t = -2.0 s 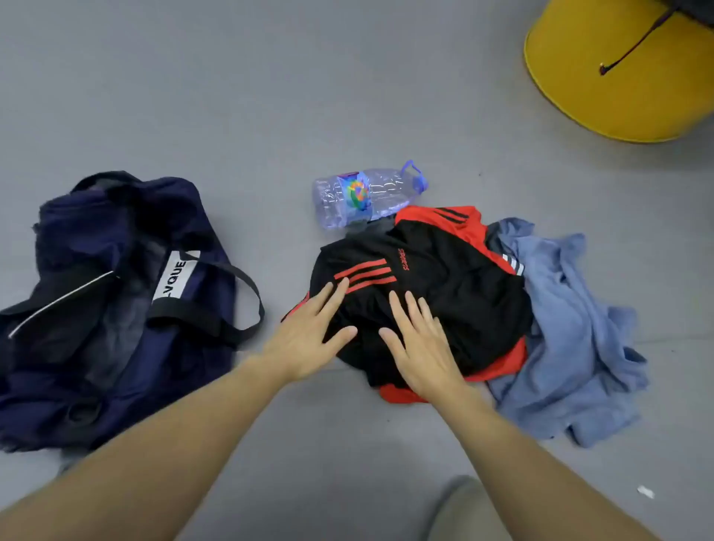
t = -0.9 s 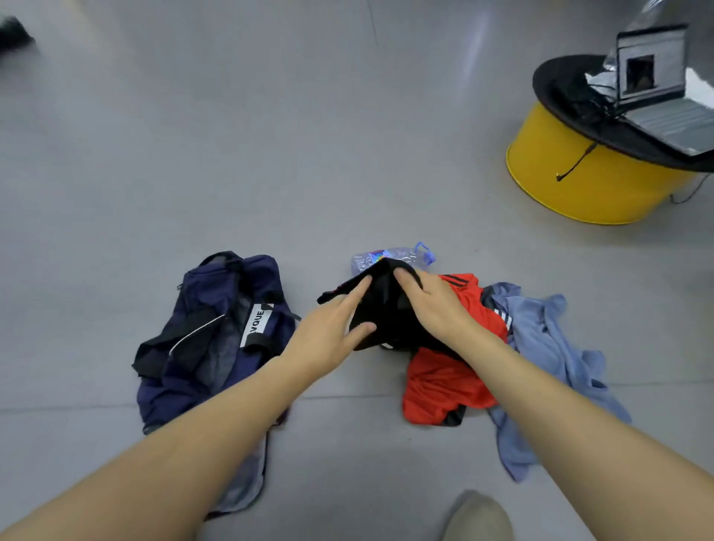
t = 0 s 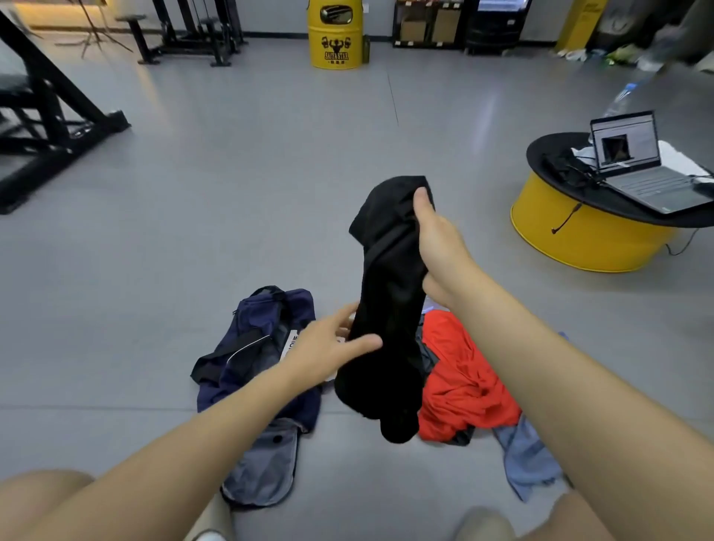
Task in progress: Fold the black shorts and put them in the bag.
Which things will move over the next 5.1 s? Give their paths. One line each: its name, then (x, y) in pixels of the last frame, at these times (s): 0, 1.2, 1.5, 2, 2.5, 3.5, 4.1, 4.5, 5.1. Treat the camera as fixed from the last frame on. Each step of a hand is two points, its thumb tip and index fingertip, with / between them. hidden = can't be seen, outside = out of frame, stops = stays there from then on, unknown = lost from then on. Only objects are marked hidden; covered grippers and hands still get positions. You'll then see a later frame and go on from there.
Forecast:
black shorts with red stripes: (388, 307) (357, 338) (361, 391) (352, 394) (349, 341) (329, 391) (361, 369) (350, 369) (353, 368)
left hand: (379, 339)/(371, 302) (327, 239)/(330, 206) (370, 348)/(359, 318) (344, 309)/(349, 286) (275, 256)/(296, 245) (299, 323)/(303, 312) (269, 316)/(283, 317) (269, 326)/(274, 327) (248, 285)/(244, 276)
right hand: (413, 191)/(389, 215) (399, 350)/(373, 326) (397, 305)/(363, 267) (367, 302)/(357, 285) (442, 304)/(405, 277) (345, 284)/(303, 253) (436, 265)/(409, 281) (448, 292)/(414, 301) (436, 299)/(439, 299)

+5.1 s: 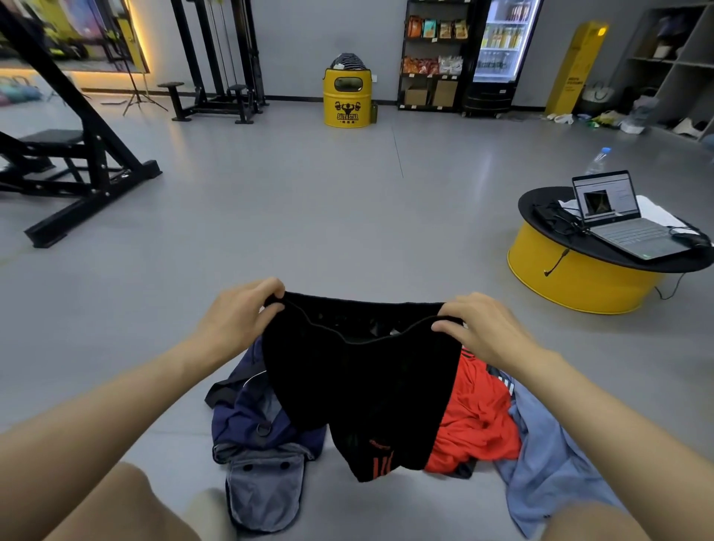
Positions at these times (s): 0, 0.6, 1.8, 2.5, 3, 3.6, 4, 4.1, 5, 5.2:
black shorts with red stripes: (363, 379) (358, 364) (369, 401) (347, 403) (346, 402) (343, 426) (334, 401) (332, 393) (325, 394) (339, 397)
left hand: (278, 307)/(276, 299) (288, 298)/(293, 298) (306, 463)/(311, 422) (325, 453)/(338, 430) (347, 494)/(352, 472) (281, 503)/(294, 481) (277, 414)/(281, 406) (273, 406)/(279, 398) (291, 442)/(294, 422) (317, 449)/(322, 431)
right hand: (432, 322)/(435, 323) (436, 317)/(423, 315) (416, 486)/(402, 468) (356, 477)/(354, 458) (420, 419)/(409, 390) (427, 491)/(412, 472) (420, 413)/(402, 401) (408, 380)/(393, 371) (320, 438)/(317, 422) (351, 430)/(354, 423)

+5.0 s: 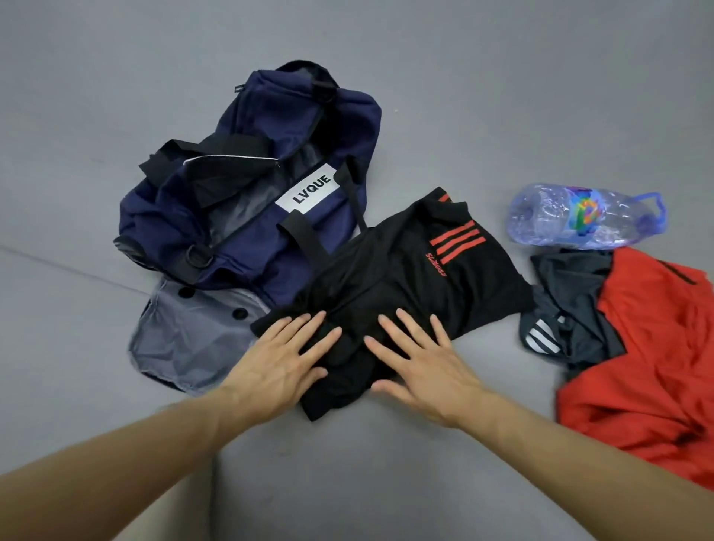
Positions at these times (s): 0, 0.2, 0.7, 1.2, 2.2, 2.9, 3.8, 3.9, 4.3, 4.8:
black shorts with red stripes: (396, 296) (422, 308) (441, 329) (447, 324) (452, 342) (450, 340) (428, 352) (428, 351) (424, 348) (435, 377)
left hand: (322, 367)/(332, 328) (368, 400)/(379, 362) (350, 456)/(394, 410) (378, 466)/(398, 402) (407, 394)/(421, 356) (378, 442)/(426, 390) (392, 369)/(398, 329) (393, 375)/(412, 346) (378, 419)/(406, 358) (398, 377)/(415, 341)
right hand: (376, 380)/(373, 339) (436, 378)/(434, 349) (433, 501)/(430, 434) (448, 457)/(427, 429) (435, 454)/(440, 392) (455, 439)/(440, 384) (433, 441)/(435, 373) (433, 440)/(437, 367) (433, 426)/(434, 361) (449, 442)/(456, 371)

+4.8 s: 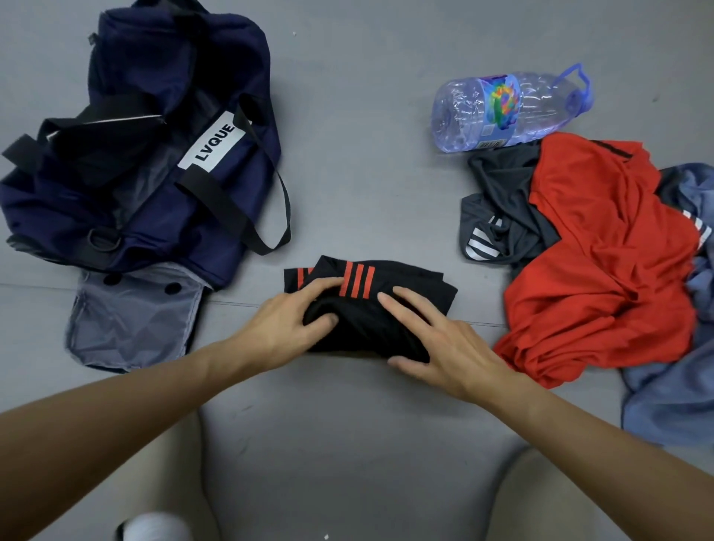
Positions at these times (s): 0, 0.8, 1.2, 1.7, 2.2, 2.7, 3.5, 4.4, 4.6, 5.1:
black shorts with red stripes: (368, 305) (362, 302) (346, 317) (349, 320) (351, 320) (354, 309) (295, 259) (182, 211) (253, 257) (180, 205)
navy duffel bag: (145, 151) (145, 151) (145, 151) (145, 151) (145, 151) (145, 151) (145, 151) (106, 146) (106, 174) (160, 202)
left hand: (333, 313)/(344, 275) (322, 327)/(353, 291) (303, 302)/(328, 263) (338, 300)/(324, 250) (347, 305)/(351, 241) (344, 289)/(345, 211) (291, 255)/(285, 173) (69, 191)/(75, 124) (97, 224)/(67, 131) (107, 228)/(96, 164)
right hand: (392, 361)/(385, 294) (375, 348)/(366, 293) (359, 356)/(349, 307) (361, 317)/(352, 272) (369, 322)/(363, 274) (368, 305)/(378, 234) (324, 255)/(304, 189) (189, 210)/(196, 152) (270, 254)/(260, 207) (194, 205)/(184, 147)

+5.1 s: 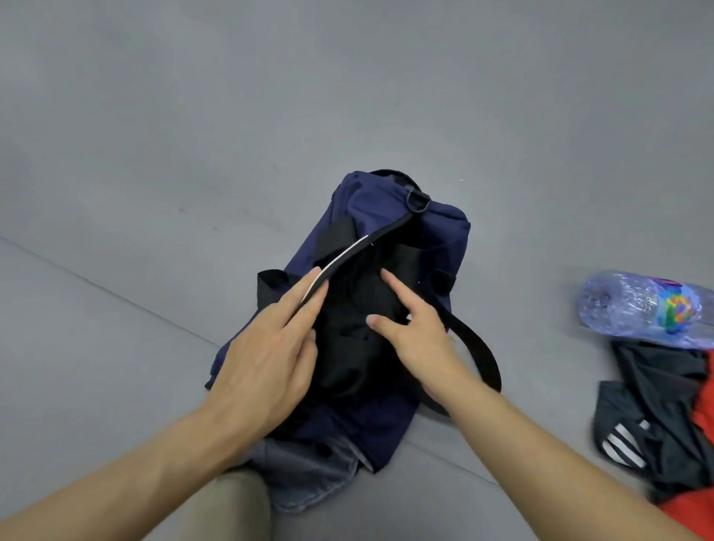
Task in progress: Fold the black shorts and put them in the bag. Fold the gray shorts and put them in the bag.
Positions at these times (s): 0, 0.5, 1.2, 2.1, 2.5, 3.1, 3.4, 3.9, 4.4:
black shorts with red stripes: (363, 323) (448, 407) (373, 332) (380, 308) stops
navy duffel bag: (351, 318) (413, 382) (406, 377) (386, 360) (365, 323) stops
gray shorts with white stripes: (653, 415) (653, 415) (653, 415) (653, 415) (653, 415) (652, 396) (687, 406) outside hidden
left hand: (309, 333)/(323, 278) (393, 379)/(372, 380) (337, 339)/(355, 291) (341, 351)/(341, 295) outside/(521, 461) (410, 476)/(427, 422) (393, 484)/(420, 424) outside unknown
right hand: (369, 323)/(378, 271) (461, 422)/(447, 366) (378, 320)/(390, 281) (411, 404)/(407, 345) outside/(694, 510) (626, 467)/(629, 427) (712, 450)/(711, 442) unknown

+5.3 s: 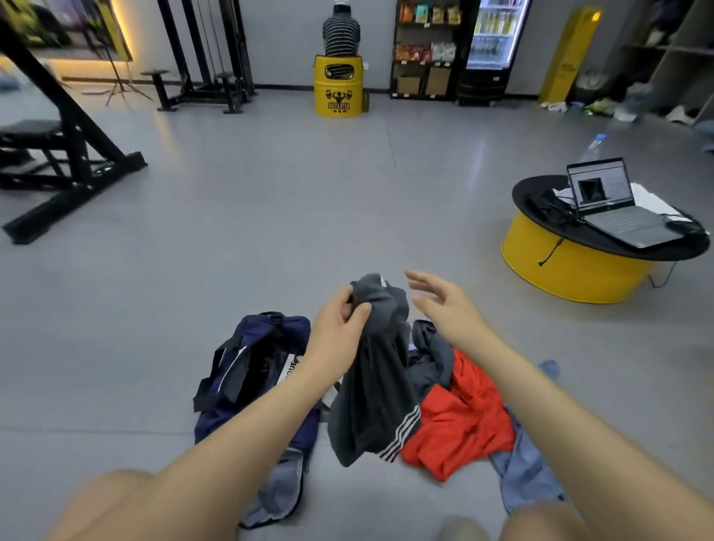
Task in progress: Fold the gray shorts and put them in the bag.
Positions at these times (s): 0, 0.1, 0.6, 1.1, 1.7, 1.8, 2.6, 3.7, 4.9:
gray shorts with white stripes: (374, 374) (360, 385) (346, 339) (376, 410) (348, 377) (340, 401) (361, 413) (355, 420) (361, 401)
left hand: (368, 303)/(375, 294) (373, 307)/(378, 293) (345, 284)/(329, 237) (364, 355)/(365, 324) (336, 338)/(342, 297) (332, 335)/(339, 296) (374, 375)/(366, 348) (353, 370)/(366, 347) (328, 374)/(332, 366)
right hand: (416, 302)/(402, 276) (406, 330)/(391, 308) (370, 404)/(369, 360) (369, 346)/(368, 340) (352, 360)/(366, 305) (345, 370)/(346, 318) (383, 337)/(369, 306) (406, 346)/(372, 342) (411, 334)/(404, 332)

